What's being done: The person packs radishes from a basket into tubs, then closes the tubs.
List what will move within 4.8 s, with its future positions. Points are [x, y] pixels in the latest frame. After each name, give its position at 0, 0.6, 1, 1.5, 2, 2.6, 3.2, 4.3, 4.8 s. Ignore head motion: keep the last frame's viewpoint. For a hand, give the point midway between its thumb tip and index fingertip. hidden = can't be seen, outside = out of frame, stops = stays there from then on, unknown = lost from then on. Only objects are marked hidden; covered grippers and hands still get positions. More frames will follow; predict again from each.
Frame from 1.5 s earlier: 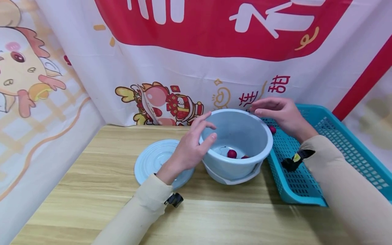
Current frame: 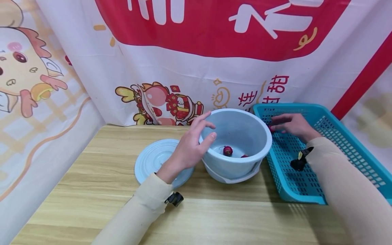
red radish: [271, 129] [273, 128] [274, 129] [275, 120] [268, 111] [264, 110] [263, 109] [241, 112] [238, 119]
left hand: [213, 131] [213, 132] [214, 131] [214, 132] [210, 129] [208, 122] [212, 122] unknown
right hand: [268, 122] [267, 129] [268, 131] [268, 120] [261, 110] [258, 110] [257, 106] [238, 112] [235, 118]

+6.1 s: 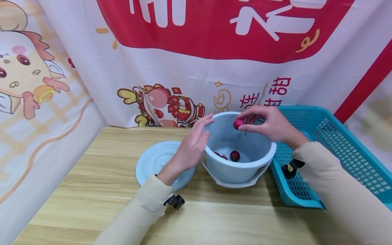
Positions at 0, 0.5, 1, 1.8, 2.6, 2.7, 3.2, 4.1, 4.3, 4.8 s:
red radish: [238, 124] [225, 149] stops
red radish: hidden hidden hidden hidden hidden hidden [274, 129] [268, 106] [262, 104] [245, 117]
right hand: [235, 123] [236, 123] [243, 113] [260, 117] [263, 130] [264, 131] [264, 132] [263, 104] [258, 103] [240, 115]

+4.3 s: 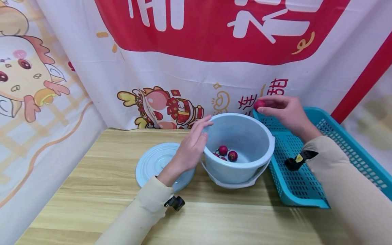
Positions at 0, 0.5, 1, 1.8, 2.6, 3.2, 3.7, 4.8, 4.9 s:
red radish: [259, 105] [243, 118] [239, 123] [240, 122] [244, 152] stops
right hand: [256, 104] [238, 116] [235, 122] [236, 122] [235, 121] [233, 114] [220, 107] [164, 126] [164, 130]

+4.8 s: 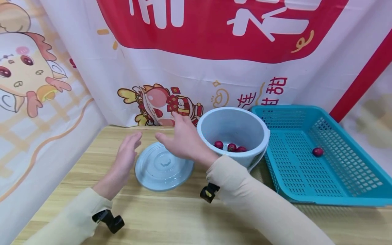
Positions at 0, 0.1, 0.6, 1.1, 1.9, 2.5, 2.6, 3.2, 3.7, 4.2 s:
left hand: [138, 132] [137, 137] [134, 148] [135, 146] [159, 131] [202, 122] [206, 124] stops
right hand: [163, 123] [164, 127] [171, 144] [167, 144] [173, 117] [224, 103] [233, 103] [283, 102] [305, 117] [305, 129]

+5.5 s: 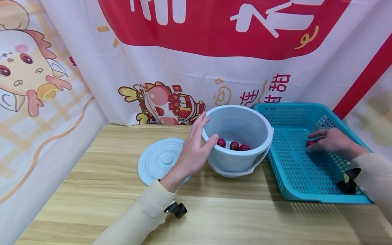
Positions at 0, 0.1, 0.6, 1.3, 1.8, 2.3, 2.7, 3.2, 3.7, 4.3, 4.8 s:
red radish: [311, 144] [311, 145] [307, 147] [304, 148] [302, 136] [295, 111] [270, 107] [241, 118] [240, 120] [239, 121] hidden
right hand: [306, 142] [305, 142] [305, 144] [298, 146] [296, 134] [288, 108] [265, 103] [237, 114] [235, 118] stops

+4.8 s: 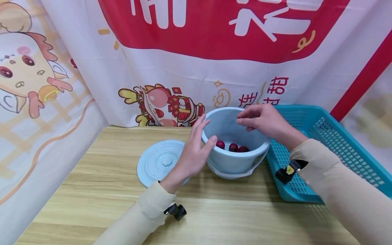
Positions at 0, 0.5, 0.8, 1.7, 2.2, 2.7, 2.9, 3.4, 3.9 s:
light blue lid: [166, 163] [166, 163] [166, 163] [166, 163] [165, 164] [165, 162] [163, 160] [154, 136] [184, 113]
right hand: [234, 119] [229, 115] [207, 104] [168, 135] [177, 146] [181, 145] [180, 144] [177, 127] [210, 102]

